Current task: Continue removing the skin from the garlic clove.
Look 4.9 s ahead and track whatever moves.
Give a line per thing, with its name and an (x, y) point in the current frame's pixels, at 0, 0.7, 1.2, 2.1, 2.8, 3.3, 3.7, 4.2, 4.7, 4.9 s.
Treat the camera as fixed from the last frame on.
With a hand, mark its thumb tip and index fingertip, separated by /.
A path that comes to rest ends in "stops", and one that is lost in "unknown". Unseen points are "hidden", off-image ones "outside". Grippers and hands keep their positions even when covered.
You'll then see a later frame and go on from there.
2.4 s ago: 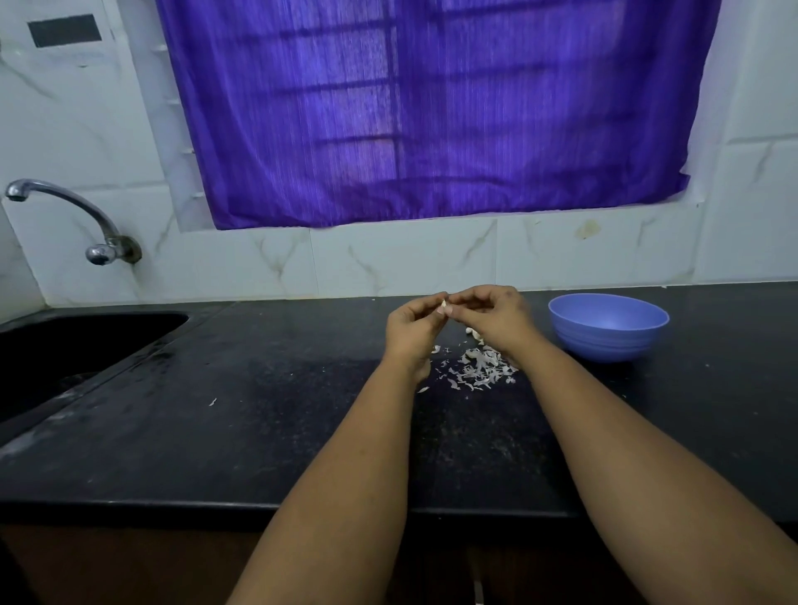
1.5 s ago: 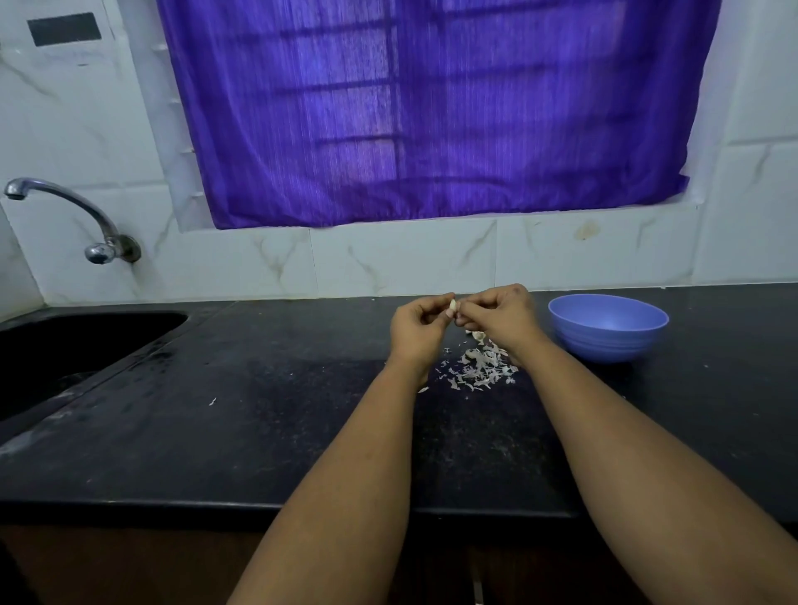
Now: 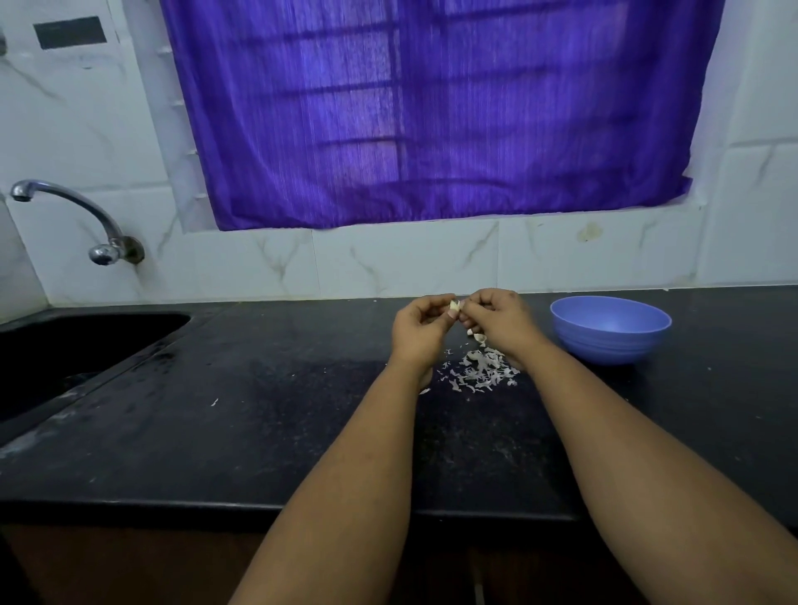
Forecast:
small white garlic clove: hidden hidden hidden hidden (500, 341) (499, 341) (493, 338) (457, 329) stops
left hand: (457, 314)/(456, 301) (436, 311)/(451, 313) (456, 304)/(458, 303) (420, 350)/(415, 345) (452, 345)/(452, 332) (467, 353)/(460, 359) (446, 350)/(449, 347) (456, 326)/(456, 329) stops
right hand: (462, 308)/(460, 313) (471, 341)/(479, 335) (506, 295)/(497, 292) (503, 353)/(486, 353) (513, 340)/(500, 335) (504, 340)/(504, 342) (496, 339)/(496, 341) (462, 333)/(459, 327) (463, 331)/(457, 332) (463, 331)/(454, 332)

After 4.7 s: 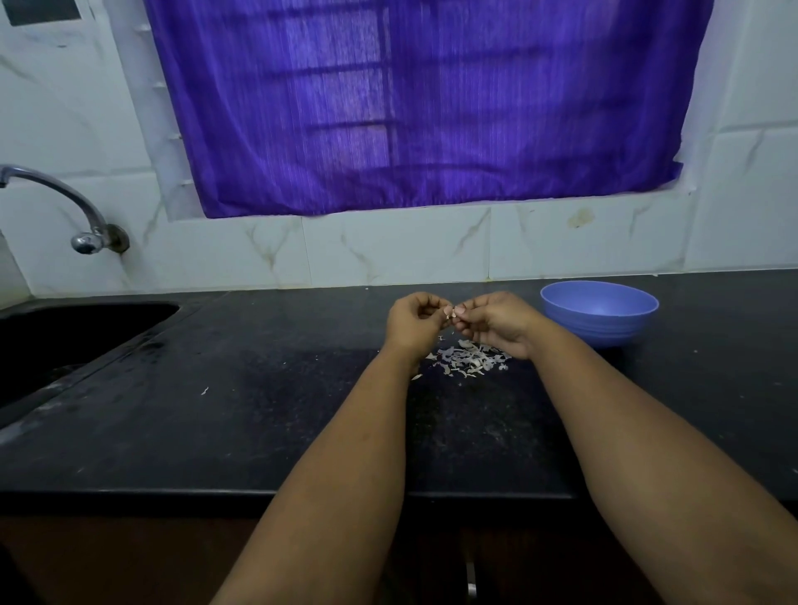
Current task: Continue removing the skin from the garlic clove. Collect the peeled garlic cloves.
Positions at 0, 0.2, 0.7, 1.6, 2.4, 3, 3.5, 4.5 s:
small white garlic clove: (450, 313) (450, 313) hidden hidden hidden (452, 306) (444, 289) (443, 293)
left hand: (448, 311)/(450, 310) (447, 312)/(450, 310) (431, 304)/(440, 325) (426, 310)/(424, 309) (405, 302)/(401, 300) (438, 307)/(431, 315) (441, 290)/(443, 285) (446, 292)/(448, 296)
right hand: (455, 317)/(449, 318) (455, 316)/(446, 318) (458, 317)/(451, 313) (450, 326)/(450, 323) (436, 321)/(436, 322) (450, 303)/(449, 307) (444, 290)/(444, 291) (445, 297)/(451, 291)

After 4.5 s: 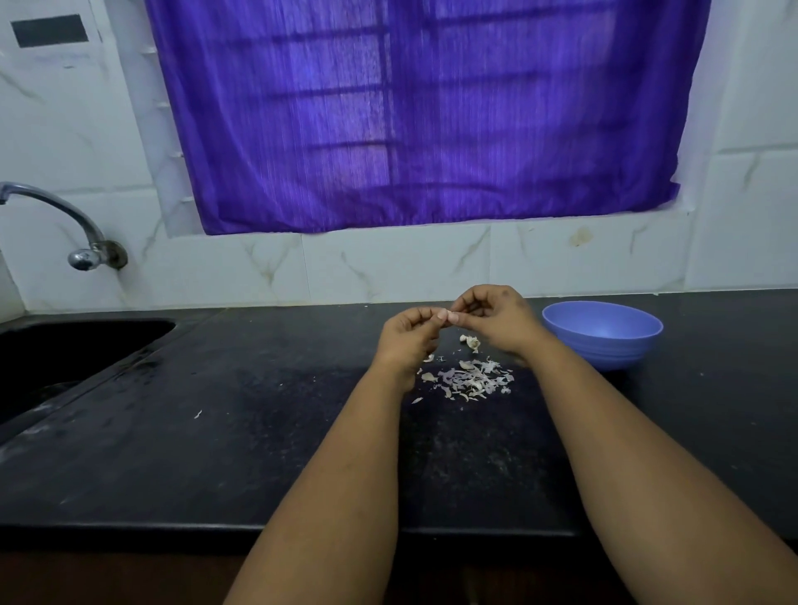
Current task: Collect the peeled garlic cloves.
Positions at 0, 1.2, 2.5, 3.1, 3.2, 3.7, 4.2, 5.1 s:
right hand: (446, 318)/(452, 312) (444, 313)/(449, 305) (452, 315)/(455, 316) (451, 319)/(454, 317) (456, 320)/(458, 317) (456, 315)/(453, 306) (452, 315)/(469, 290) (449, 314)/(468, 287)

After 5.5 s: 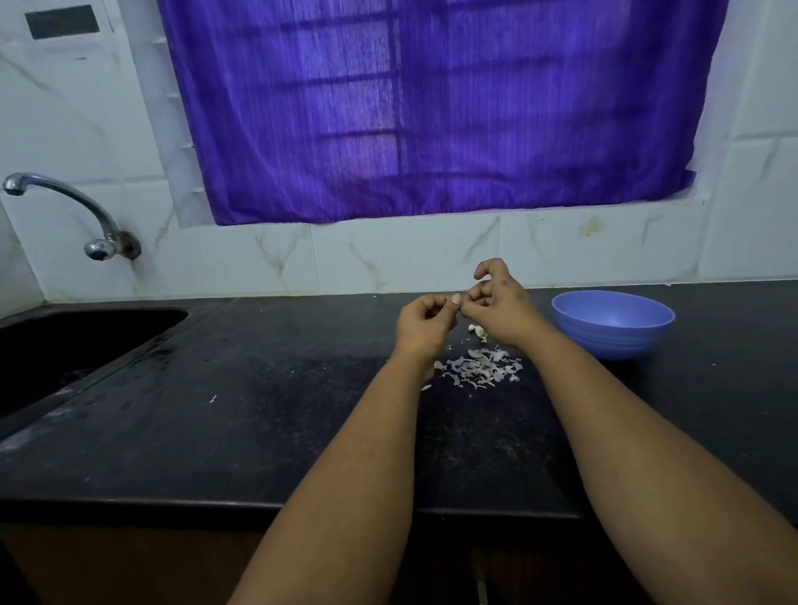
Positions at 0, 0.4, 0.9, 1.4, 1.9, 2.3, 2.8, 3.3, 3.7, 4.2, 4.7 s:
small white garlic clove: hidden hidden hidden hidden hidden hidden (460, 319) (456, 319) (453, 301) (458, 315) hidden
left hand: (457, 300)/(460, 306) (450, 305)/(455, 304) (443, 307)/(449, 315) (458, 307)/(457, 327) (450, 330)/(458, 319) (419, 313)/(418, 308) (453, 321)/(456, 328) (453, 328)/(449, 314) (457, 303)/(452, 296) (448, 310)/(444, 304) (446, 336)/(444, 333)
right hand: (457, 300)/(473, 279) (468, 297)/(458, 292) (478, 325)/(472, 320) (462, 312)/(458, 309) (591, 301)/(573, 289) (480, 354)/(467, 352) (459, 318)/(462, 324) (461, 313)/(454, 311) (460, 307)/(455, 301) (451, 320)/(445, 309) (477, 334)/(473, 332)

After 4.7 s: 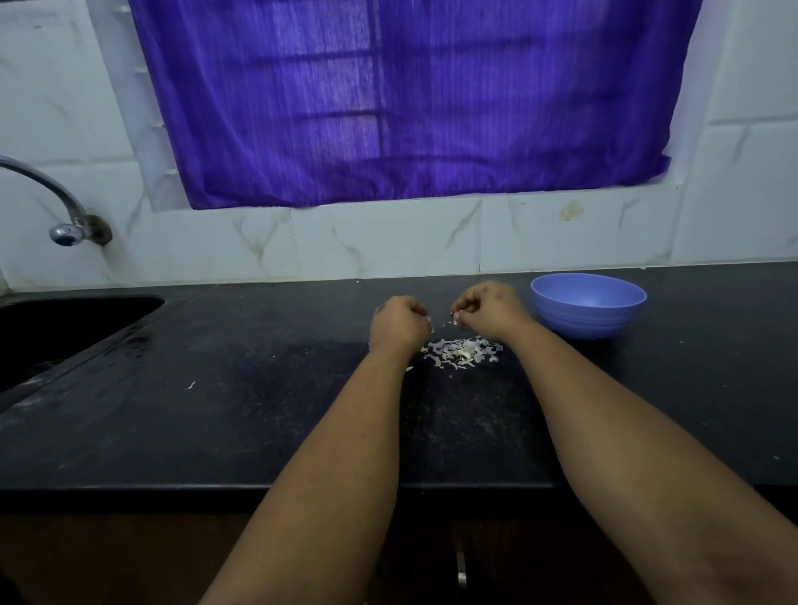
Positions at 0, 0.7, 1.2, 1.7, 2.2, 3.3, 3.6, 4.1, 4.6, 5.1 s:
small white garlic clove: hidden hidden (437, 306) (435, 293) (440, 282) (440, 287) (442, 289) (439, 282) stops
left hand: (427, 319)/(426, 316) (434, 303)/(416, 313) (432, 306)/(426, 308) (430, 294)/(431, 297) (436, 285)/(439, 280) (439, 292)/(444, 288) (442, 293)/(443, 290) (441, 290)/(441, 285) (437, 294)/(437, 280) (439, 285)/(441, 282)
right hand: (458, 316)/(454, 314) (452, 297)/(450, 296) (439, 305)/(438, 302) (437, 297)/(433, 296) (442, 283)/(439, 286) (438, 292)/(444, 281) (442, 295)/(449, 286) (439, 288)/(440, 288) (453, 307)/(462, 299) (452, 274)/(448, 271)

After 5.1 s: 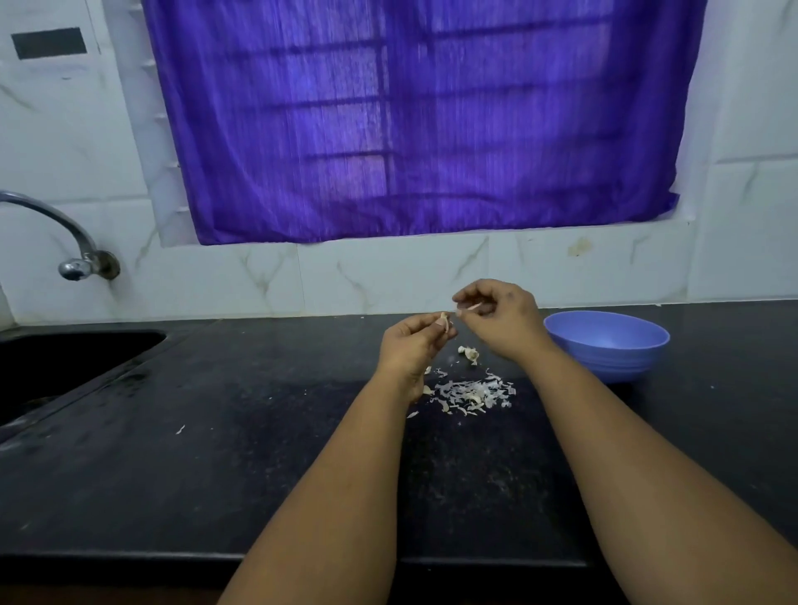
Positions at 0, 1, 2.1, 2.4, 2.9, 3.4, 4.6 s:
left hand: (446, 322)/(448, 319) (450, 327)/(454, 323) (448, 319)/(448, 309) (450, 318)/(451, 307) (456, 325)/(456, 312) (451, 321)/(455, 312) (454, 328)/(463, 327)
right hand: (460, 311)/(455, 309) (450, 318)/(453, 316) (454, 315)/(451, 321) (459, 311)/(465, 303) (456, 315)/(474, 285) (457, 312)/(481, 285) (456, 317)/(456, 318)

